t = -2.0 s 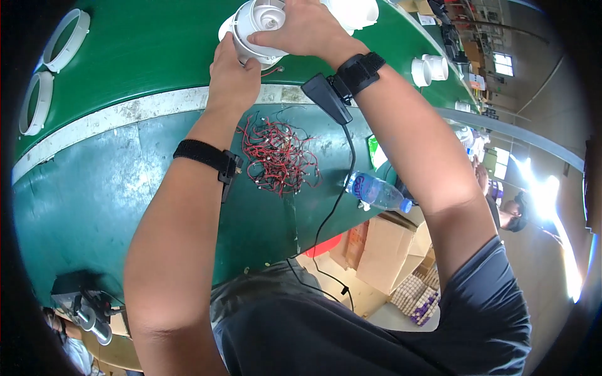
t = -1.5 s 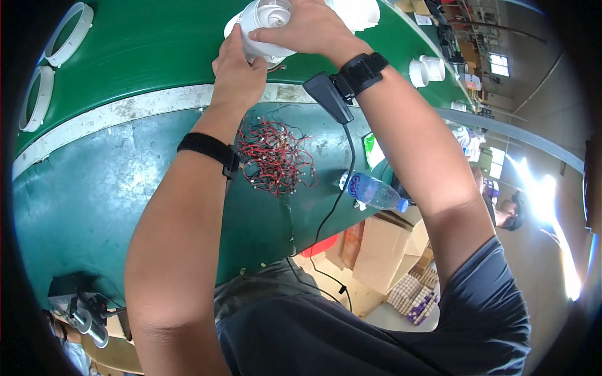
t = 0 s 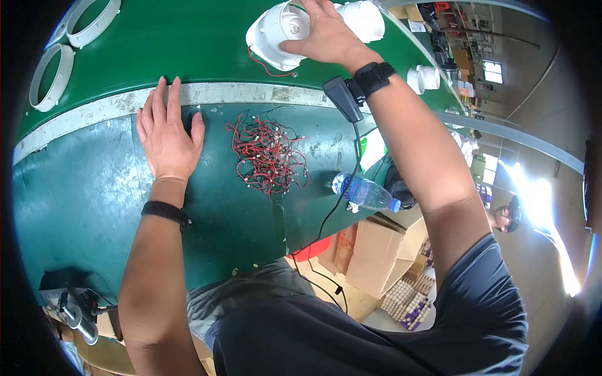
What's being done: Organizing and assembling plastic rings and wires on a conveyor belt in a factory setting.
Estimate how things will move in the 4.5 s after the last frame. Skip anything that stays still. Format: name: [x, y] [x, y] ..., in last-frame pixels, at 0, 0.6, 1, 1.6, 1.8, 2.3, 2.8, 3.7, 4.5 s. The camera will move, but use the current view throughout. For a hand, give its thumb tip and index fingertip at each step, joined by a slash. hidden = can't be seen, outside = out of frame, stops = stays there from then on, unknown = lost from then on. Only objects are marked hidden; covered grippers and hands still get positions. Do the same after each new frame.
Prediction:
white plastic housing with fitted ring: [278, 37] [291, 39] [296, 40] [302, 42] [304, 44] [337, 51] stops
right hand: [286, 47]/outside [302, 49]/outside [307, 52]/[317, 4] [313, 56]/[325, 7] [315, 58]/[328, 8] [281, 70]/[278, 36] [279, 57]/[292, 32] [296, 159]/[296, 138] [298, 253]/[289, 247]

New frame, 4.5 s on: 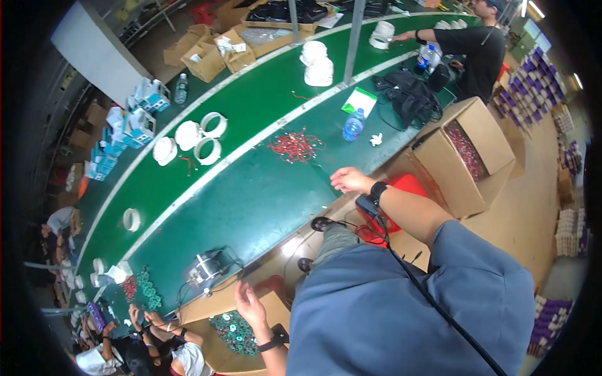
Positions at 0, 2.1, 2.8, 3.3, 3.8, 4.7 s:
short red and black wire: [300, 96] [300, 96] [300, 96] [274, 97] [209, 143] [326, 111]
short red and black wire: [192, 164] [192, 164] [192, 164] [192, 164] [204, 152] [328, 111]
left hand: [249, 289]/[241, 282] [237, 284]/[232, 280] [269, 311]/[264, 311] [275, 312]/[273, 311] [248, 256]/[245, 253] [234, 222]/[233, 216]
right hand: [337, 179]/[331, 180] [349, 173]/[346, 177] [299, 103]/[300, 100] [283, 97]/[279, 95] [208, 152]/[207, 154] [337, 104]/[339, 102]

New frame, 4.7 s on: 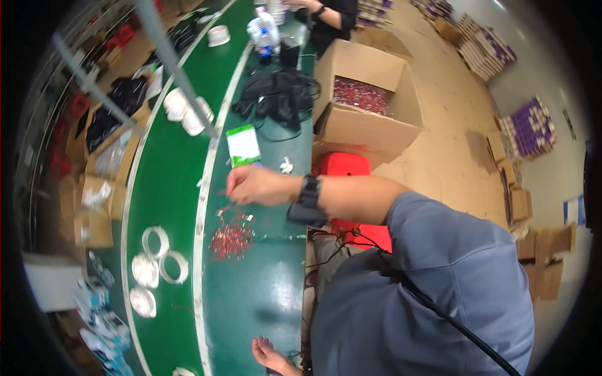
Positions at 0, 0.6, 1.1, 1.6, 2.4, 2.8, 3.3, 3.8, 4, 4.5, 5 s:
short red and black wire: [182, 307] [182, 307] [182, 307] [182, 307] [182, 307] [180, 299] [179, 301] [182, 286] [223, 197] hidden hidden
short red and black wire: outside outside outside outside outside outside [167, 363] [137, 300] [211, 205] hidden hidden
left hand: [261, 342]/[255, 338] [246, 319]/[236, 316] [251, 329]/[245, 328] [238, 321]/[233, 321] [202, 363]/[203, 371] [189, 362]/[184, 365] [186, 362]/[187, 363] [211, 292]/[207, 291] [215, 268]/[209, 264] [203, 261]/[199, 262] [186, 250]/[172, 245]
right hand: [236, 197]/[235, 192] [359, 83]/[364, 78] [285, 164]/[280, 165] [237, 290]/[234, 286] [190, 284]/[179, 281] [189, 289]/[186, 288] [185, 296]/[184, 296] [191, 284]/[192, 290] [237, 188]/[236, 197] [355, 80]/[351, 70] [172, 205]/[162, 201]

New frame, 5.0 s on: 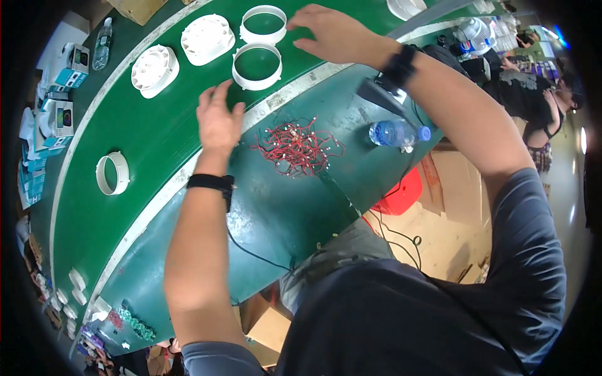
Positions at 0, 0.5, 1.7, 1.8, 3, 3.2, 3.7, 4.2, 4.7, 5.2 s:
white plastic ring: [257, 67] [260, 58] [181, 55] [181, 55] [181, 55] [181, 55] [189, 36] [194, 33] [199, 28] [201, 25]
white plastic ring: [263, 25] [262, 24] [223, 25] [223, 25] [231, 19] [242, 5] hidden hidden hidden hidden
white plastic housing base: [155, 70] [155, 70] [155, 70] [155, 70] [155, 70] [155, 70] [197, 45] [202, 40] [207, 35] [209, 33]
white plastic housing base: [208, 39] [208, 39] [224, 35] [224, 34] [221, 27] [213, 34] stops
left hand: [239, 105]/[227, 82] [275, 73]/[248, 42] [175, 109]/[145, 103] [175, 109]/[145, 103] [193, 100]/[164, 93] [197, 95]/[168, 87] [199, 113]/[166, 103] [209, 159]/[177, 146] unknown
right hand: [300, 45]/[290, 27] [257, 37]/[260, 4] [229, 28]/[208, 3] [229, 28]/[208, 3] [233, 27]/outside [215, 50]/[178, 34] [179, 45]/[182, 15] [194, 37]/[175, 13] [204, 27]/[180, 7] [206, 28]/[182, 7]

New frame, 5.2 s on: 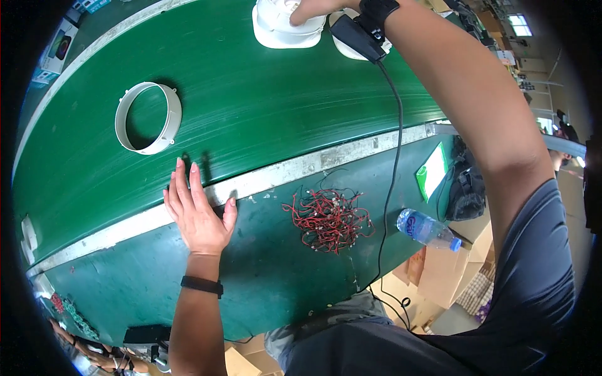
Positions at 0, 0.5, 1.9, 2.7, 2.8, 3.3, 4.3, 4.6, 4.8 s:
white plastic ring: [290, 12] [303, 11] [352, 11] [352, 11] [352, 11] [352, 11] [355, 19] [374, 27] [408, 38]
white plastic ring: hidden hidden [387, 28] [393, 30] [390, 31] [394, 32] [448, 54] stops
white plastic housing base: [289, 26] [301, 24] [340, 23] [340, 23] [340, 23] [340, 23] [350, 29] [367, 35] [401, 46]
white plastic housing base: [354, 44] [354, 44] [384, 38] [389, 39] [386, 41] [388, 41] [443, 59] stops
right hand: [297, 20]/outside [309, 23]/outside [385, 33]/[392, 3] [391, 31]/[401, 7] [389, 32]/[401, 9] [392, 28]/[405, 9] [345, 14]/outside [372, 29]/[368, 3] [402, 42]/[401, 17]

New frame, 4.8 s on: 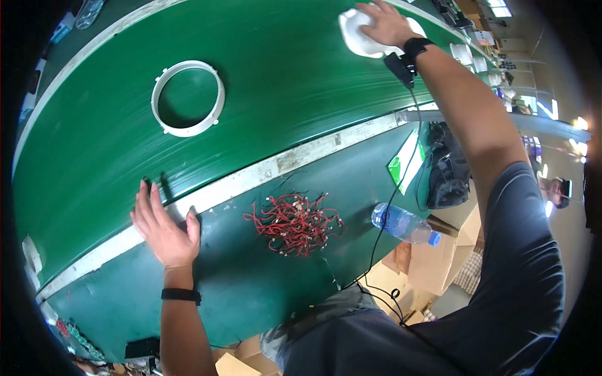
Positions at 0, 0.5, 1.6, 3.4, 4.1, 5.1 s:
white plastic ring: [372, 24] [396, 31] stops
white plastic housing base: [365, 34] [392, 36] stops
white plastic ring: [188, 99] [198, 97] [399, 63] stops
left hand: [186, 210]/[151, 186] [187, 208]/[150, 185] [279, 326]/[257, 317] [303, 355]/[304, 350] [257, 364]/[257, 359] [249, 364]/[253, 361]
right hand: [361, 29]/[358, 3] [204, 129]/[207, 124] [407, 275]/[403, 271] [298, 226]/[303, 228] [321, 237]/[322, 237] [326, 231]/[327, 232]

